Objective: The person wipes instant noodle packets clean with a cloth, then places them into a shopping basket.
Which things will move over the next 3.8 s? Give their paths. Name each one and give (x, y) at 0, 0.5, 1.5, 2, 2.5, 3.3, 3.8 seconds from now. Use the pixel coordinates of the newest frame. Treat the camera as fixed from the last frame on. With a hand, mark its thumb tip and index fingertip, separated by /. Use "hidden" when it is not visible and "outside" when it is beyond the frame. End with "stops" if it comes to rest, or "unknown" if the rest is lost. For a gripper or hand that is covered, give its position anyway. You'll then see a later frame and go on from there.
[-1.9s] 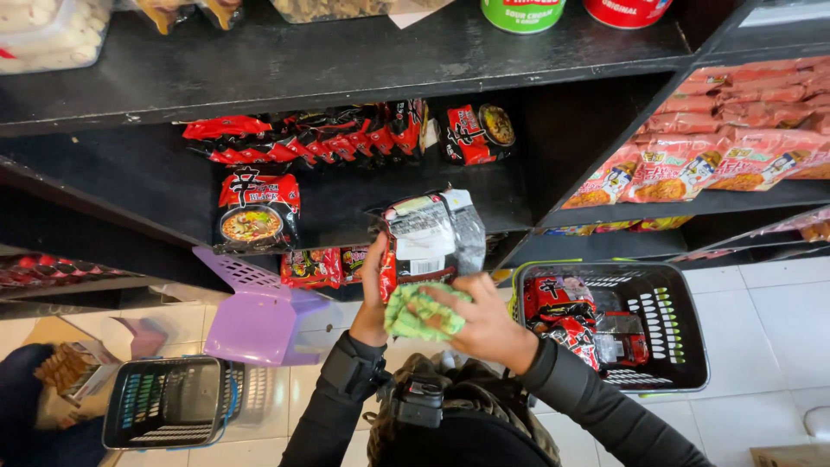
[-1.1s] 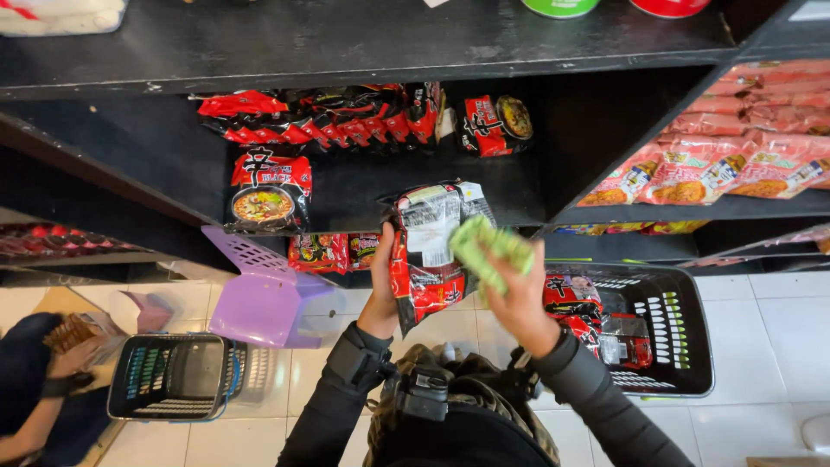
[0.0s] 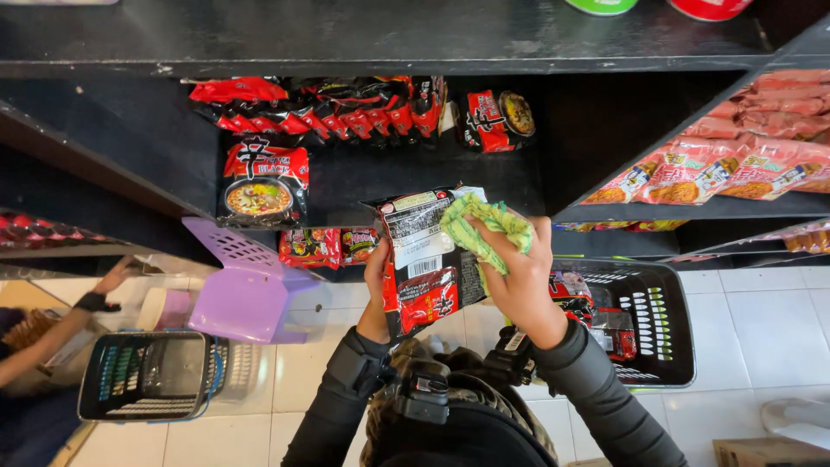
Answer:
green cleaning cloth: (485, 230) (431, 251) (537, 348) (581, 387) (566, 382) (569, 375) (562, 366)
red and black noodle packet: (431, 259) (424, 256) (560, 312) (613, 353) (608, 359) (610, 354) (562, 325)
left hand: (383, 238)/(419, 222) (376, 252)/(392, 253) (541, 313)/(535, 279) (577, 359)/(585, 320) (588, 357)/(600, 340) (573, 346)/(585, 331) (540, 327)/(541, 320)
right hand: (487, 254)/(472, 216) (438, 276)/(420, 244) (565, 325)/(547, 313) (606, 369)/(594, 365) (588, 372)/(578, 366) (592, 367)/(576, 360) (577, 358)/(567, 353)

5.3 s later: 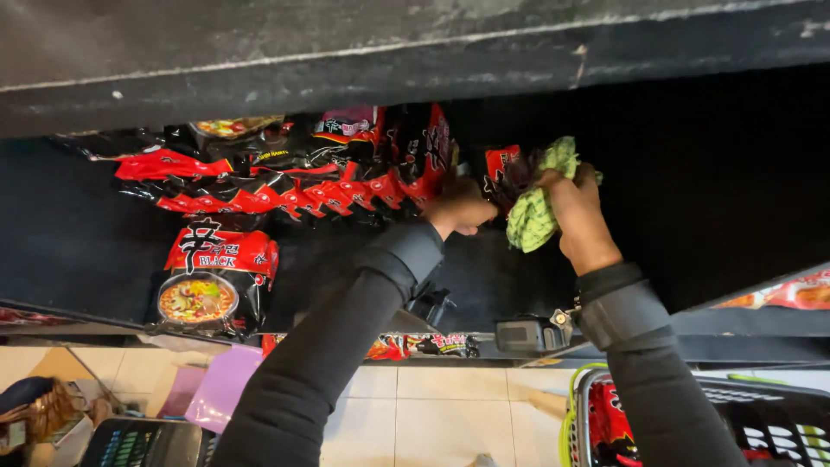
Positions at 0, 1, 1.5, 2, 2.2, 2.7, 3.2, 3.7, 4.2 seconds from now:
green cleaning cloth: (539, 197) (555, 385) (454, 404) (453, 420) outside outside (559, 394) (507, 454) outside
red and black noodle packet: (508, 176) (444, 326) (423, 420) (450, 417) (471, 397) (478, 406) (436, 466) outside (504, 415)
left hand: (497, 208)/(484, 211) (428, 282)/(430, 286) (370, 351)/(366, 368) (397, 370)/(391, 385) (397, 373)/(393, 389) (393, 383)/(392, 405) (367, 405)/(361, 423) outside/(426, 430) (471, 452)/(463, 386)
right hand: (546, 174)/(553, 158) (567, 357)/(537, 332) (431, 432)/(448, 385) (448, 441)/(456, 426) outside outside (531, 418)/(541, 359) outside/(501, 453) outside

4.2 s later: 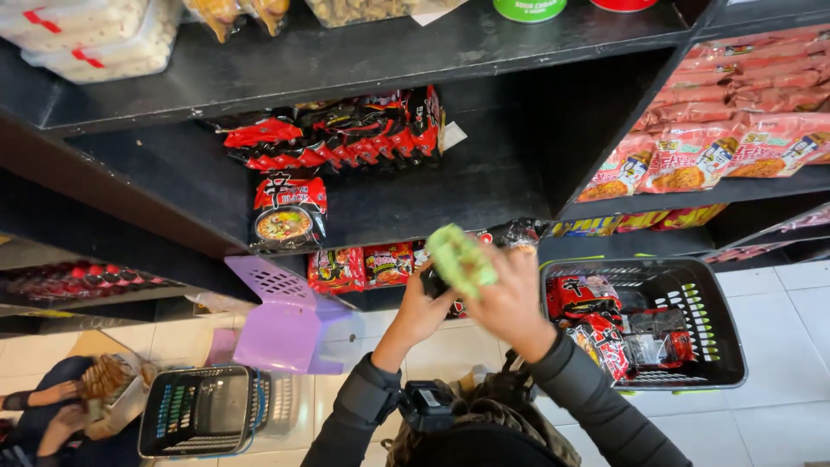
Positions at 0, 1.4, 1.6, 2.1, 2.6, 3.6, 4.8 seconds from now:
green cleaning cloth: (459, 259) (487, 242) (520, 225) (493, 244) (530, 287) (475, 266) (459, 266)
red and black noodle packet: (482, 259) (444, 260) (450, 260) (435, 255) (449, 290) (429, 259) (438, 252)
left hand: (465, 286)/(457, 255) (438, 275)/(432, 251) (439, 276)/(431, 251) (427, 273)/(417, 247) (423, 292)/(421, 266) (432, 292)/(436, 265) (429, 295)/(435, 270)
right hand: (462, 285)/(460, 258) (493, 263)/(492, 239) (514, 244)/(519, 221) (484, 270)/(489, 255) (512, 271)/(511, 254) (471, 293)/(459, 254) (468, 284)/(445, 260)

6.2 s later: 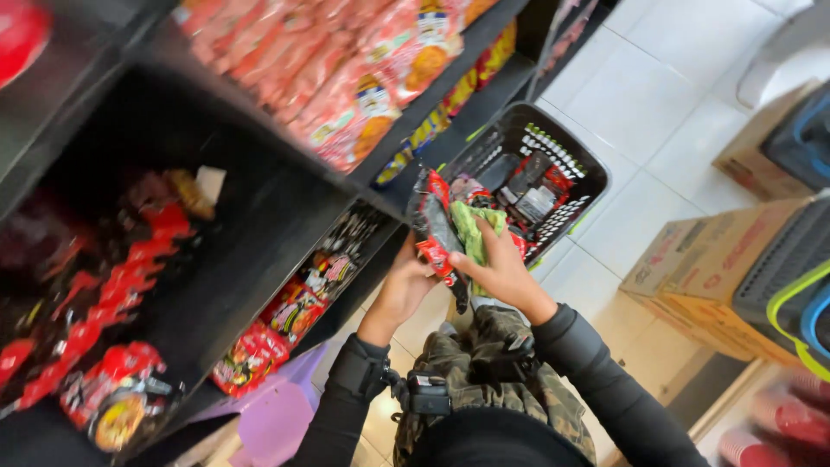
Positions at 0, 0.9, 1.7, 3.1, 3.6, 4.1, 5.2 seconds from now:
green cleaning cloth: (477, 228) (574, 244) (567, 253) (136, 242) (48, 194) (69, 231) (110, 348)
red and black noodle packet: (438, 236) (556, 200) (530, 214) hidden hidden hidden hidden
red and black noodle packet: (162, 208) (162, 208) (162, 208) (162, 208) (81, 198) (163, 253) (248, 319)
left hand: (424, 260)/(432, 220) (511, 211)/(502, 211) (496, 219)/(499, 203) (120, 260)/(102, 259) (39, 217)/(53, 242) (50, 291)/(50, 291) (98, 420)/(114, 393)
right hand: (453, 257)/(476, 215) (582, 211)/(574, 206) (572, 228)/(555, 235) (138, 260)/(107, 213) (30, 204)/(30, 187) (47, 234)/(45, 205) (144, 372)/(81, 361)

